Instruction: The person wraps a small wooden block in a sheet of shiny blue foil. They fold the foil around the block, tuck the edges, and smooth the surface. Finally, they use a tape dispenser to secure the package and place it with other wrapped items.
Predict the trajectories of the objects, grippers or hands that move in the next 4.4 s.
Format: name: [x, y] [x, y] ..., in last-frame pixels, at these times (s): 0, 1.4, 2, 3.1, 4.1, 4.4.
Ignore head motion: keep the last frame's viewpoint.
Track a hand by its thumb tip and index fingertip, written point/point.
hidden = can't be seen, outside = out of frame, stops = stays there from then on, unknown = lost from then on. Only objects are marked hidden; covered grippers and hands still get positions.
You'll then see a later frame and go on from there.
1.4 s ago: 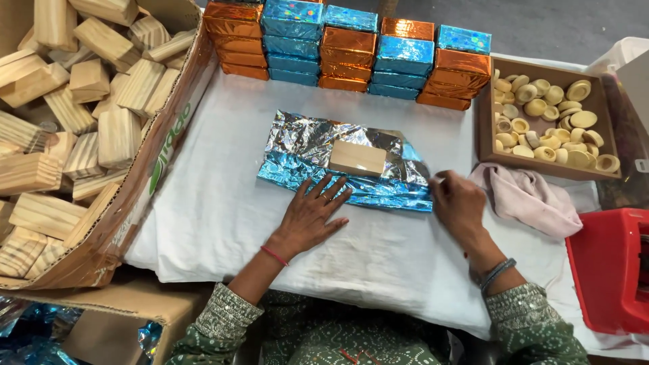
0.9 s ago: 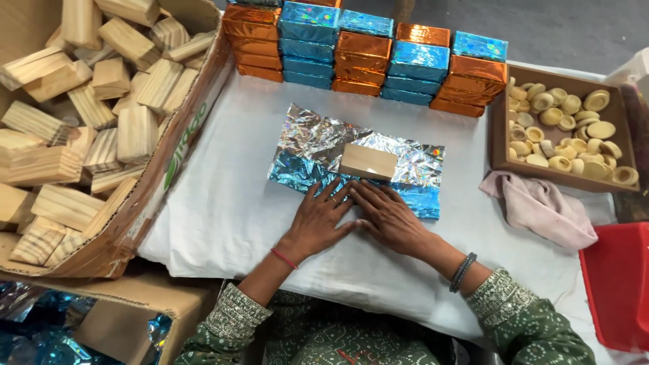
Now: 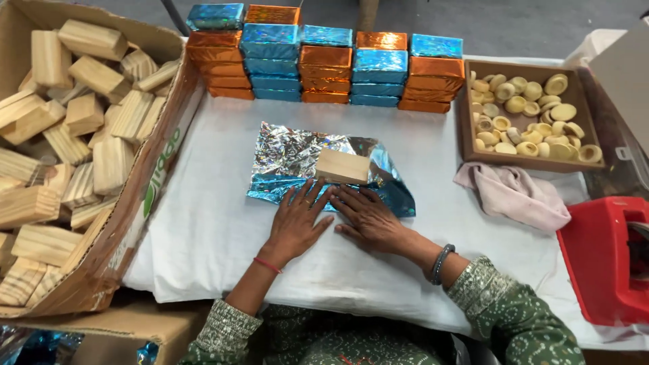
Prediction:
shiny blue foil sheet: [331, 172] [340, 173] [341, 167] [333, 159] [336, 157] [339, 156]
small wooden block: [343, 167] [343, 167] [343, 167] [343, 167] [350, 152] [353, 152]
left hand: [332, 218]/[331, 186] [304, 215]/[298, 178] [297, 206]/[299, 180] [280, 157]/[277, 158] [335, 166]/[333, 136] [338, 164]/[338, 147]
right hand: [337, 229]/[331, 196] [361, 229]/[358, 197] [384, 209]/[378, 197] [379, 169]/[375, 156] [379, 163]/[376, 161] [379, 165]/[379, 166]

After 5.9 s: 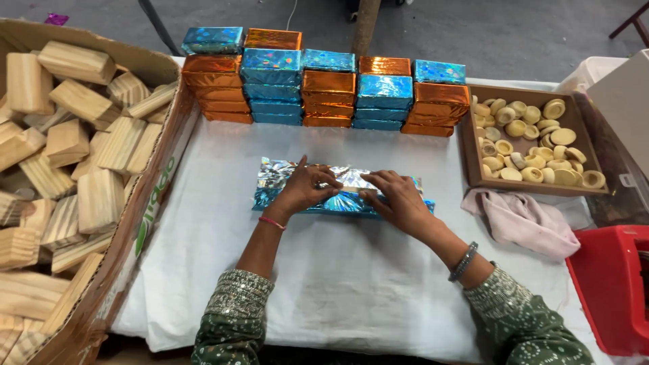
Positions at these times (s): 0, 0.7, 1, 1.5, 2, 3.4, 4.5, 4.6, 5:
left hand: [338, 194]/[340, 189] [310, 200]/[305, 180] [291, 191]/[280, 195] [271, 165]/[265, 164] [348, 226]/[340, 193] [363, 233]/[351, 199] stops
right hand: [362, 197]/[364, 180] [361, 199]/[365, 193] [361, 199]/[365, 194] [363, 198]/[366, 193] [363, 200]/[366, 193] [382, 174]/[378, 163] [359, 176]/[359, 174] [360, 180]/[358, 177] [361, 192]/[359, 191]

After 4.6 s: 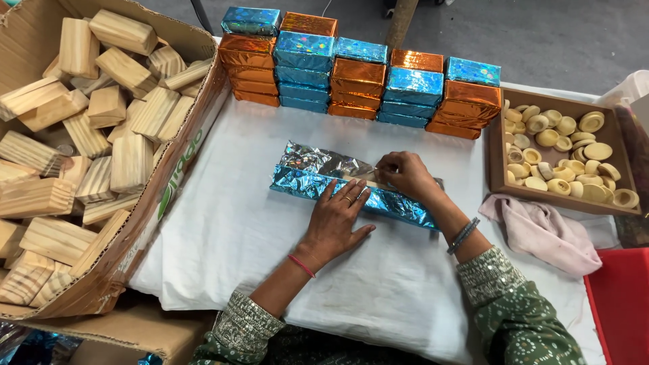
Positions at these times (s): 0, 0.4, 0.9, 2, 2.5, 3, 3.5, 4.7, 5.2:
left hand: [374, 228]/[366, 189] [373, 228]/[367, 189] [371, 228]/[364, 188] [305, 179]/[316, 181] [315, 171]/[337, 155] [271, 167]/[280, 166] [358, 208]/[362, 173] [372, 221]/[365, 191] [371, 224]/[364, 190]
right hand: [379, 174]/[378, 171] [379, 185]/[377, 184] [373, 191]/[372, 186] [373, 190]/[374, 187] [374, 190]/[375, 187] [373, 190]/[374, 186] [373, 191]/[374, 185] [382, 183]/[379, 178] [382, 171]/[388, 158]

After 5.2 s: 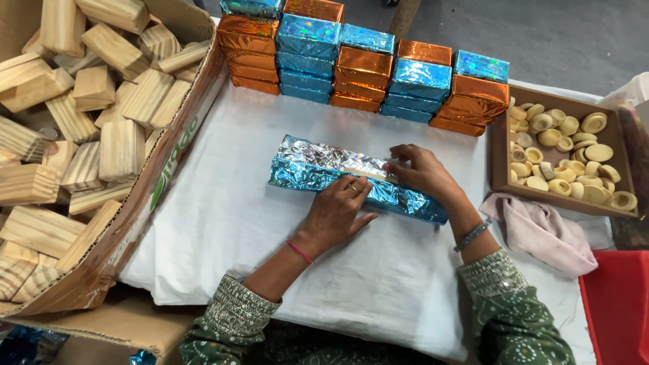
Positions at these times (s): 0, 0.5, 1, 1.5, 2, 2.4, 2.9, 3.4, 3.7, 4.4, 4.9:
left hand: [374, 217]/[368, 183] [375, 218]/[370, 181] [378, 220]/[368, 181] [377, 219]/[370, 180] [378, 217]/[369, 178] [378, 218]/[369, 179] [375, 217]/[366, 180] [349, 164]/[359, 138] [347, 162]/[355, 152] [366, 211]/[365, 190] [371, 208]/[367, 182]
right hand: [386, 164]/[391, 151] [379, 163]/[382, 160] [387, 164]/[388, 160] [374, 164]/[380, 155] [375, 164]/[381, 156] [383, 170]/[381, 169] [376, 176]/[375, 168] [378, 170]/[378, 167] [379, 170]/[379, 167] [378, 170]/[381, 167] [379, 178]/[378, 174]

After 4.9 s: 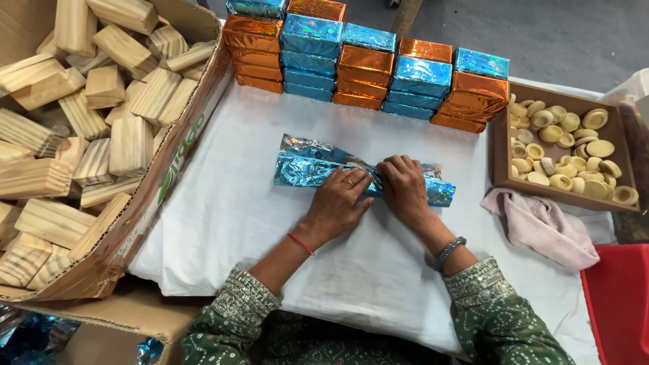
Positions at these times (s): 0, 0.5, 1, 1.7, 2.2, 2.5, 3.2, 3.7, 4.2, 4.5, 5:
small wooden block: [364, 165] [365, 166] [376, 171] [377, 173] [379, 168] [372, 167] [379, 169] [378, 166] hidden hidden hidden
left hand: [372, 201]/[369, 175] [379, 211]/[376, 174] [374, 212]/[376, 177] [373, 210]/[377, 176] [371, 196]/[372, 168] [372, 205]/[373, 170] [373, 211]/[373, 172] [379, 210]/[375, 167] stops
right hand: [380, 171]/[379, 167] [384, 163]/[379, 155] [400, 168]/[405, 163] [388, 176]/[391, 157] [385, 174]/[387, 169] [403, 172]/[404, 163] [408, 161]/[405, 149] [386, 160]/[388, 156] [386, 166]/[386, 164] stops

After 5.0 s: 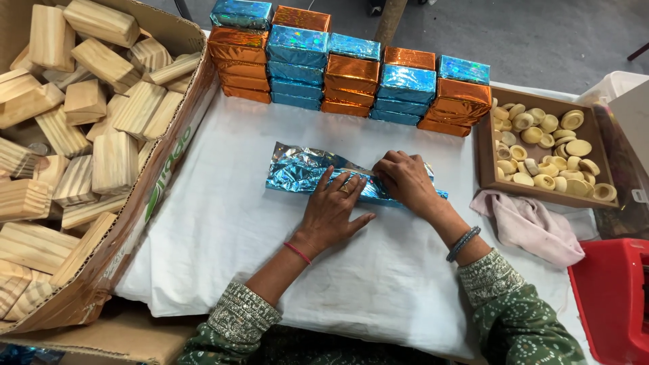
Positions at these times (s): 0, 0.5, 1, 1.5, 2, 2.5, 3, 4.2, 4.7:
left hand: [375, 216]/[361, 178] [374, 216]/[361, 178] [373, 217]/[361, 178] [374, 216]/[362, 178] [372, 216]/[363, 179] [355, 181]/[362, 165] [343, 169]/[350, 161] [352, 182]/[351, 180] [347, 180]/[363, 178]
right hand: [378, 175]/[376, 171] [400, 176]/[395, 170] [378, 163]/[377, 148] [374, 170]/[373, 166] [380, 181]/[372, 175] [373, 185]/[371, 175] stops

